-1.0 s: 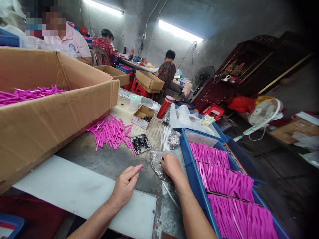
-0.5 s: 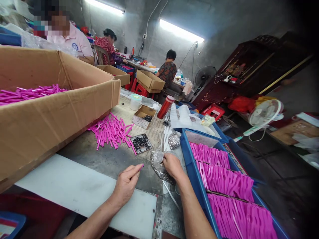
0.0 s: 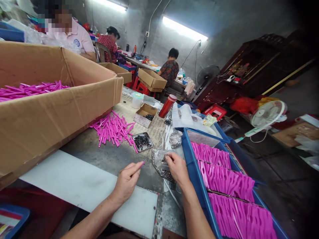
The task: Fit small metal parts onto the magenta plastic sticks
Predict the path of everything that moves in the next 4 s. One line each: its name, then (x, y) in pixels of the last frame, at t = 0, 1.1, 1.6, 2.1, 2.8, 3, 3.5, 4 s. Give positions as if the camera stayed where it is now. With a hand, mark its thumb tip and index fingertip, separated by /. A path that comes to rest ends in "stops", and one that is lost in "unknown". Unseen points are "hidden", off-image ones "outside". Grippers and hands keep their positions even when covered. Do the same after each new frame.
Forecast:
magenta plastic stick: (143, 163) (142, 164) (142, 164) (141, 167) (150, 175) stops
left hand: (140, 170)/(145, 163) (139, 170)/(145, 164) (139, 171)/(145, 163) (140, 172)/(145, 164) (148, 182)/(155, 173) stops
right hand: (168, 157)/(165, 160) (153, 180)/(149, 182) (152, 179)/(149, 182) (153, 178)/(150, 181) (155, 175)/(155, 176) (155, 176)/(154, 177) (155, 174)/(151, 178) (154, 173)/(152, 178)

